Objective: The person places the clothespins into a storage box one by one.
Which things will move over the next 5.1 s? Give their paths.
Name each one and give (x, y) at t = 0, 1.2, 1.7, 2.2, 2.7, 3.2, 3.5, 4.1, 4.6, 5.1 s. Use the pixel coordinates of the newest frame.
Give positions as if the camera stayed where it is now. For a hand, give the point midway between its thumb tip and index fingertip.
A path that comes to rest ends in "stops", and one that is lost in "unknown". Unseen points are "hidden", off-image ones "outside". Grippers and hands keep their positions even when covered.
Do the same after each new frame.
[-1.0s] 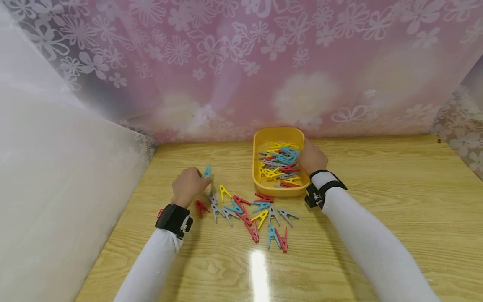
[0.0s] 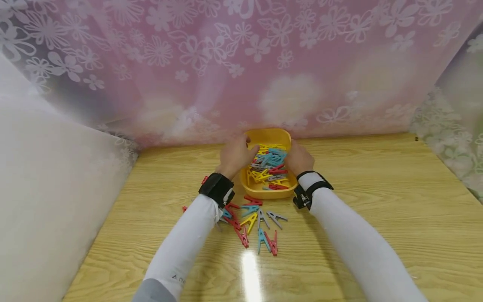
gray clothespin: (200, 206) (200, 206) (200, 206) (199, 205) (206, 186) (237, 161) hidden hidden hidden hidden
left hand: (257, 146) (201, 183) (199, 194) (199, 195) (205, 176) (236, 149) (258, 137) (242, 147) (202, 173) (193, 208)

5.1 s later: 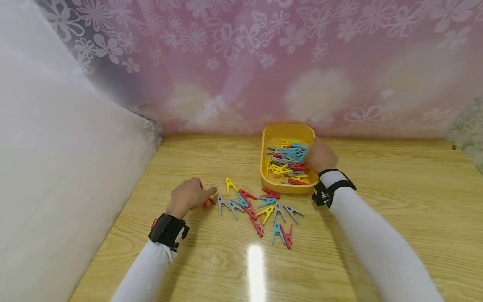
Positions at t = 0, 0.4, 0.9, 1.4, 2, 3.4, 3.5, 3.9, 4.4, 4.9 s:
red clothespin: (208, 202) (204, 196) (206, 194) (229, 160) (273, 143) hidden hidden hidden hidden hidden
yellow clothespin: (231, 185) (231, 185) (231, 185) (231, 185) (231, 185) (231, 185) (230, 184) (231, 184) (234, 166) (270, 142)
left hand: (213, 195) (214, 206) (214, 205) (232, 173) (275, 156) (233, 188) (234, 190) (236, 193) (239, 175) (278, 146)

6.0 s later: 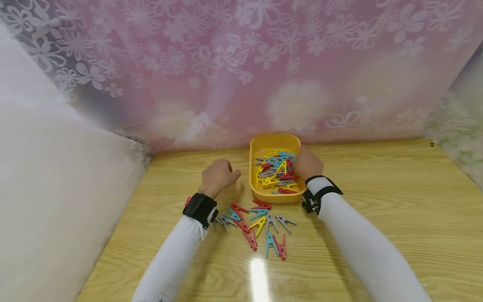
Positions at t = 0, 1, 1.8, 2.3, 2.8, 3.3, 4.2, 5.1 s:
gray clothespin: (212, 218) (212, 218) (215, 222) (210, 201) (236, 163) hidden hidden hidden
left hand: (237, 176) (220, 220) (222, 227) (221, 204) (246, 164) (273, 151) (227, 203) (229, 210)

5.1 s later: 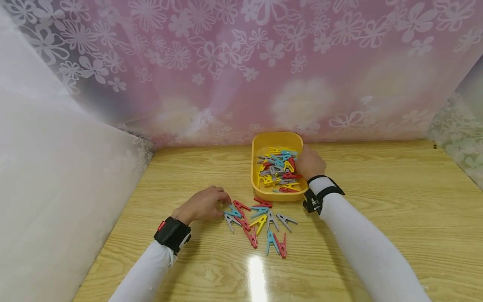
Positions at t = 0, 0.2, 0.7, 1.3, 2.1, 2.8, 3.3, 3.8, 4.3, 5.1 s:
blue clothespin: (234, 211) (231, 210) (227, 175) (279, 158) hidden hidden hidden hidden hidden hidden
gray clothespin: (230, 221) (230, 221) (230, 221) (230, 221) (230, 221) (230, 221) (233, 227) (229, 221) (234, 180) (273, 167)
left hand: (230, 209) (226, 209) (224, 178) (275, 153) (238, 203) (238, 227) (241, 231) (241, 226) (245, 182) (275, 162)

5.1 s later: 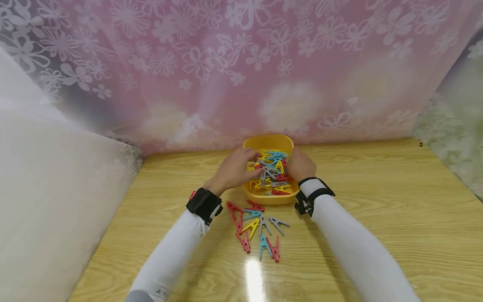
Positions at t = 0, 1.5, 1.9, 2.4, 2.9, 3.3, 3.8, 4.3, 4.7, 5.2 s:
red clothespin: (233, 209) (237, 211) (229, 213) (227, 209) (235, 167) (261, 168) stops
left hand: (265, 165) (241, 213) (235, 215) (236, 212) (245, 170) (271, 153) (250, 187) (243, 220) (241, 222) (232, 223)

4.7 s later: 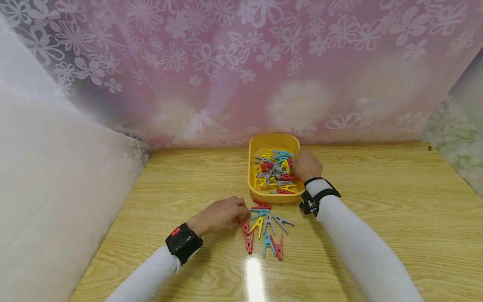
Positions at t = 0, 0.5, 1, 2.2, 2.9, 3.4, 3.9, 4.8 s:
red clothespin: (245, 227) (241, 222) (253, 188) (285, 159) stops
red clothespin: (249, 244) (249, 244) (249, 244) (249, 244) (249, 244) (249, 239) (252, 201) hidden
left hand: (246, 219) (237, 220) (248, 191) (247, 178) (252, 231) (247, 233) (246, 202) (260, 163)

